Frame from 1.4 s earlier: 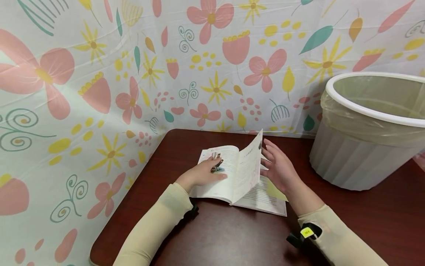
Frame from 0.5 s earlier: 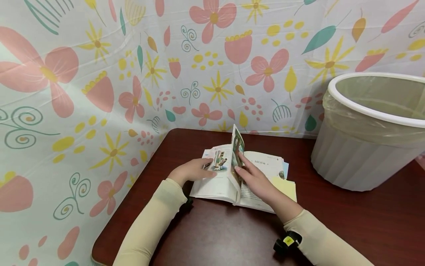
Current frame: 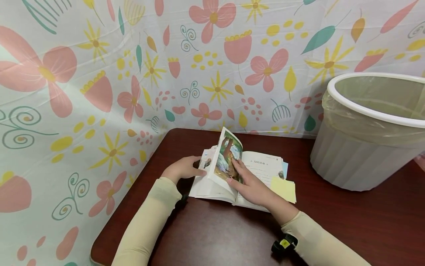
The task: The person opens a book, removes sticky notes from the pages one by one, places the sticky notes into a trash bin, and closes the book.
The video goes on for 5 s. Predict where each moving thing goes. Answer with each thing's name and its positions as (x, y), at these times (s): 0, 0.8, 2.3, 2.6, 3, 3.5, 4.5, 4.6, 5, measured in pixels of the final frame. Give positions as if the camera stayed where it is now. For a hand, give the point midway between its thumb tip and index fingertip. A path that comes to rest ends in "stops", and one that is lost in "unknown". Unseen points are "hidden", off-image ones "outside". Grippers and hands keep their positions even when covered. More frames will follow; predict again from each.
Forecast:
left hand: (211, 165) (208, 159) (227, 167) (228, 167) (235, 169) (245, 170) (255, 162) (258, 160) (263, 154)
right hand: (237, 168) (233, 183) (234, 188) (236, 186) (235, 187) (237, 189) (266, 183) (269, 182) (278, 180)

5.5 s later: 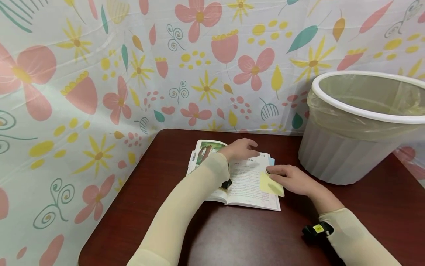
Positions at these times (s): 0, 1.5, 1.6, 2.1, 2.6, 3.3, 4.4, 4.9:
right hand: (275, 172) (283, 180) (284, 180) (283, 178) (282, 182) (281, 184) (279, 188) (278, 190)

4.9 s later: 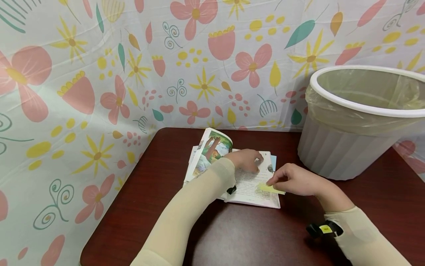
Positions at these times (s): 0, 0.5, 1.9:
yellow sticky note: (270, 189) (269, 190) (273, 181)
right hand: (277, 186) (276, 188) (278, 169)

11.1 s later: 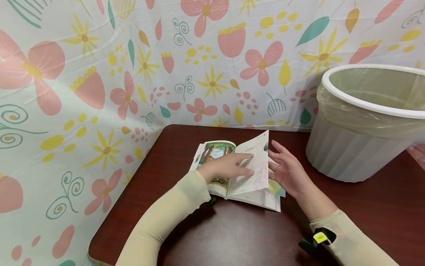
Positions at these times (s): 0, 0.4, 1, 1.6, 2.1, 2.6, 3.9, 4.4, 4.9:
left hand: (261, 163) (259, 158) (254, 148) (242, 140) (238, 139) (228, 133) (215, 140) (217, 142) (222, 141)
right hand: (278, 146) (272, 141) (260, 139) (245, 153) (237, 163) (233, 175) (235, 186) (241, 182) (250, 177)

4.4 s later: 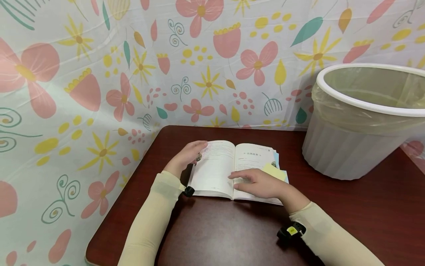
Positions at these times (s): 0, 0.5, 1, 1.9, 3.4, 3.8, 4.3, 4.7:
left hand: (214, 142) (219, 141) (228, 146) (260, 160) (272, 174) stops
right hand: (238, 182) (247, 176) (256, 176) (274, 172) (285, 168) (285, 169) (288, 173) (285, 170)

